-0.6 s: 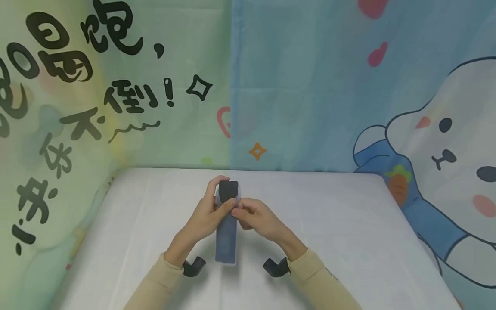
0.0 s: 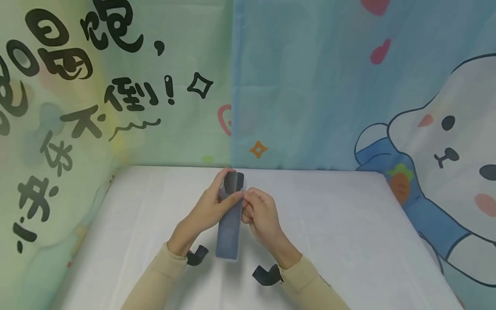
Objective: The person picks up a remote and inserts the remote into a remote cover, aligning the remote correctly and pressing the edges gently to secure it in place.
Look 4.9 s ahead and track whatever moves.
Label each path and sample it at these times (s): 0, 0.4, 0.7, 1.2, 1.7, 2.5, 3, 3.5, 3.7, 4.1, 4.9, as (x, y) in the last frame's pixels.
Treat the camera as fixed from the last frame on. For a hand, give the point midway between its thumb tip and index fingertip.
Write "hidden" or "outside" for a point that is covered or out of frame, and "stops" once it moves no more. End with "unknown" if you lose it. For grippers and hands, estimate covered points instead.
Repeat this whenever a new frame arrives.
black remote control: (230, 214) (231, 214) (231, 212) (238, 213) (243, 214) (244, 213) (244, 215) (243, 218) (239, 219) (236, 220) (235, 219)
translucent blue remote cover: (229, 221) (230, 220) (232, 218) (237, 218) (244, 220) (245, 218) (245, 221) (244, 223) (240, 224) (237, 225) (235, 223)
left hand: (255, 180) (254, 178) (249, 173) (249, 186) (251, 219) (249, 209) (249, 208) (247, 204) (246, 200) (237, 192) (249, 191)
right hand: (261, 198) (261, 190) (256, 194) (256, 176) (255, 177) (254, 175) (254, 178) (251, 180) (248, 181) (243, 180) (253, 181)

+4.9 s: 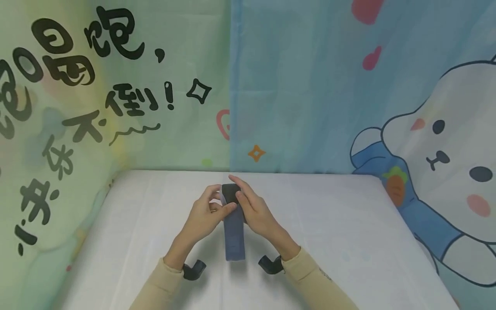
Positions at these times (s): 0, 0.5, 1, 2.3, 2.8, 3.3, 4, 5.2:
translucent blue remote cover: (233, 225) (228, 223) (226, 223) (227, 226) (223, 226) (224, 226) (228, 217) (238, 228)
left hand: (247, 193) (247, 197) (248, 199) (253, 210) (253, 210) (254, 209) (253, 199) (248, 212)
right hand: (250, 183) (254, 194) (253, 203) (261, 216) (263, 212) (266, 203) (261, 200) (255, 201)

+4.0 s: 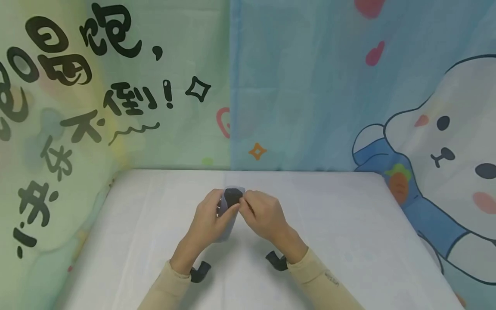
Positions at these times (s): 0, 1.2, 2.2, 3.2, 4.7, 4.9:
black remote control: (229, 214) (239, 226) (247, 239) (243, 233) (233, 223) (233, 226)
translucent blue remote cover: (229, 217) (239, 228) (248, 242) (243, 234) (233, 224) (233, 227)
left hand: (254, 198) (249, 212) (246, 218) (241, 204) (254, 209) (255, 210)

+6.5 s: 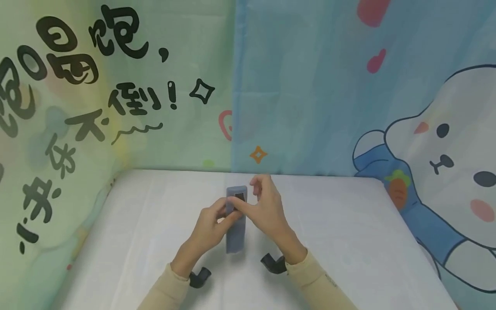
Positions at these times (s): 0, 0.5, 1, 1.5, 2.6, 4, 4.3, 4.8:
black remote control: (236, 220) (241, 232) (241, 223) (243, 223) (236, 210) (246, 223) (247, 220) (244, 216)
translucent blue remote cover: (236, 220) (241, 232) (241, 223) (243, 223) (236, 210) (246, 223) (247, 220) (244, 216)
left hand: (256, 205) (260, 209) (266, 219) (262, 218) (254, 208) (257, 213) (251, 209) (254, 207)
right hand: (254, 192) (250, 197) (250, 188) (249, 192) (268, 211) (264, 210) stops

